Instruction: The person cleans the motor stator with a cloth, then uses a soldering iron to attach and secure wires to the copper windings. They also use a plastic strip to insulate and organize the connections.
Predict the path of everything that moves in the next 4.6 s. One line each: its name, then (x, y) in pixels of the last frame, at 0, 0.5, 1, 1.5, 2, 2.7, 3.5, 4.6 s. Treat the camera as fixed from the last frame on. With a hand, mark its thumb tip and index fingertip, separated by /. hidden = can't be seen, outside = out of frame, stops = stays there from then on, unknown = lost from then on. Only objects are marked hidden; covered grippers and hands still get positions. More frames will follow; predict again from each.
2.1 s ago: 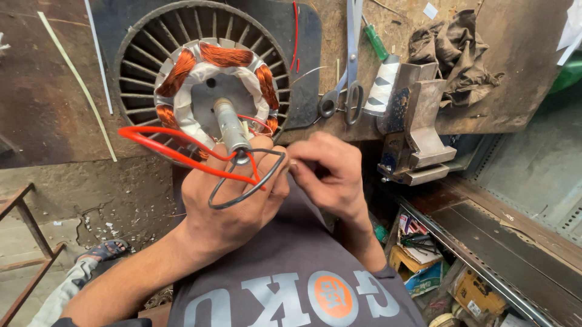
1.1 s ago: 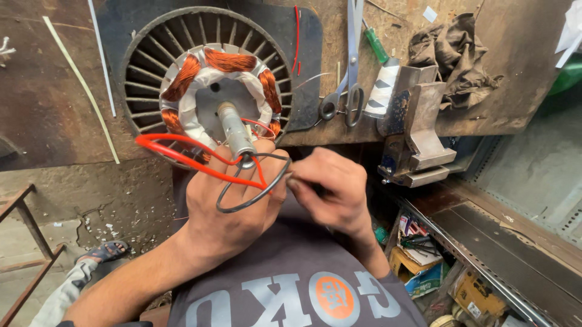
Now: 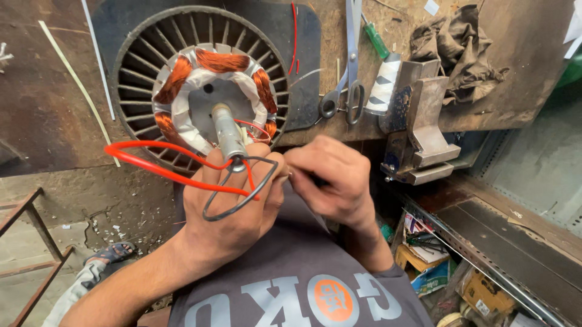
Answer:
scissors with dark handles: (351, 76) (351, 76) (351, 76) (361, 79) (363, 98) (311, 193) (395, 118) (373, 89)
thin lead wire with white sleeve: (287, 173) (292, 165) (314, 163) (338, 154) (344, 148) (327, 158) (309, 168) hidden
left hand: (274, 170)/(278, 160) (280, 170)/(280, 156) (295, 164)/(308, 154) (319, 166)/(329, 144) (323, 147)/(332, 139) (325, 155)/(333, 139) (302, 177)/(301, 155) (284, 195)/(283, 175)
right hand: (292, 169)/(292, 162) (300, 171)/(302, 154) (342, 135)/(342, 125) (348, 105)/(375, 80) (349, 130)/(372, 103) (290, 214)/(307, 165) (348, 147)/(391, 122) (315, 159)/(309, 149)

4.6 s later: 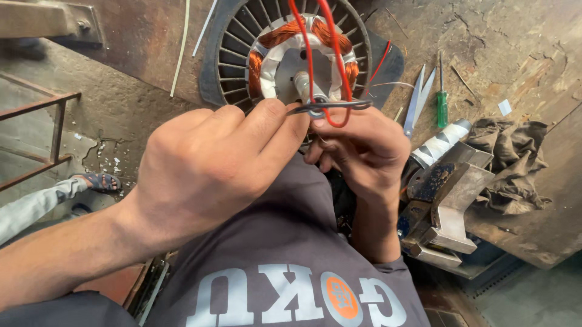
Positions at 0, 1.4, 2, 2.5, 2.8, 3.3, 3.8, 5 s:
thin lead wire with white sleeve: hidden (345, 137) (350, 143) (354, 147) hidden hidden hidden hidden
left hand: (277, 133)/(287, 109) (275, 116)/(288, 87) (276, 122)/(290, 100) (291, 135)/(303, 122) (310, 138)/(304, 116) (303, 126)/(305, 108) (293, 132)/(306, 115) (306, 130)/(305, 110)
right hand: (325, 136)/(324, 121) (310, 132)/(319, 106) (315, 120)/(326, 110) (321, 136)/(332, 119) (316, 136)/(331, 120) (329, 134)/(336, 124) (329, 135)/(334, 117) (324, 113)/(342, 114)

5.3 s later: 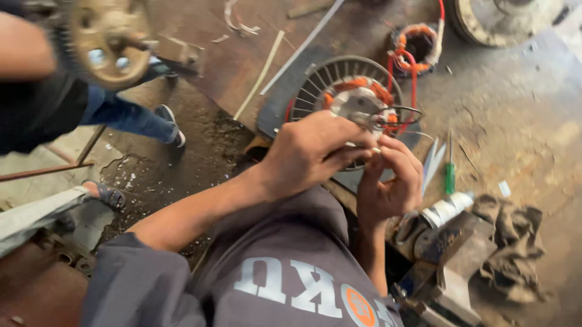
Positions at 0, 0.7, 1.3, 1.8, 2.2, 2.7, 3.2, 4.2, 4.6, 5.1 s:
thin lead wire with white sleeve: (374, 150) (375, 151) (372, 151) (378, 147) (382, 143) (385, 144) (389, 142) (397, 137) (391, 139) (388, 142)
left hand: (366, 156)/(368, 140) (365, 161)/(368, 143) (347, 146)/(370, 129) (353, 138)/(367, 127) (359, 134)/(366, 125) (358, 135)/(381, 132) (353, 149)/(383, 133) (372, 155)/(374, 143) (370, 140)/(366, 124) (356, 120)/(367, 108)
right hand: (378, 150)/(388, 150) (383, 146)/(391, 143) (378, 167)/(400, 157) (372, 161)/(383, 151) (384, 152)/(394, 147) (382, 159)/(394, 152) (364, 165)/(381, 164) (398, 146)/(416, 136) (390, 149)/(407, 144) (386, 146)/(406, 147)

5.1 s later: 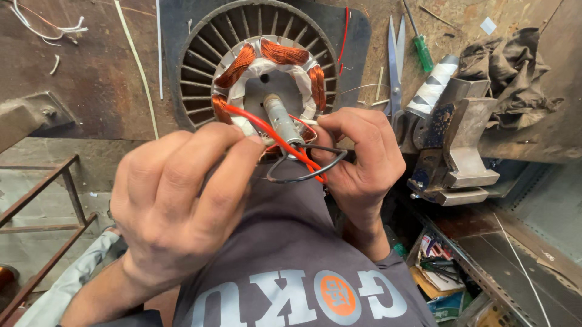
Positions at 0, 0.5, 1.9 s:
thin lead wire with white sleeve: (309, 122) (312, 119) (335, 114)
left hand: (246, 144)/(244, 131) (285, 154)/(280, 139) (306, 117)/(331, 83)
right hand: (310, 125)/(331, 117) (311, 123)/(334, 119) (341, 121)/(358, 120)

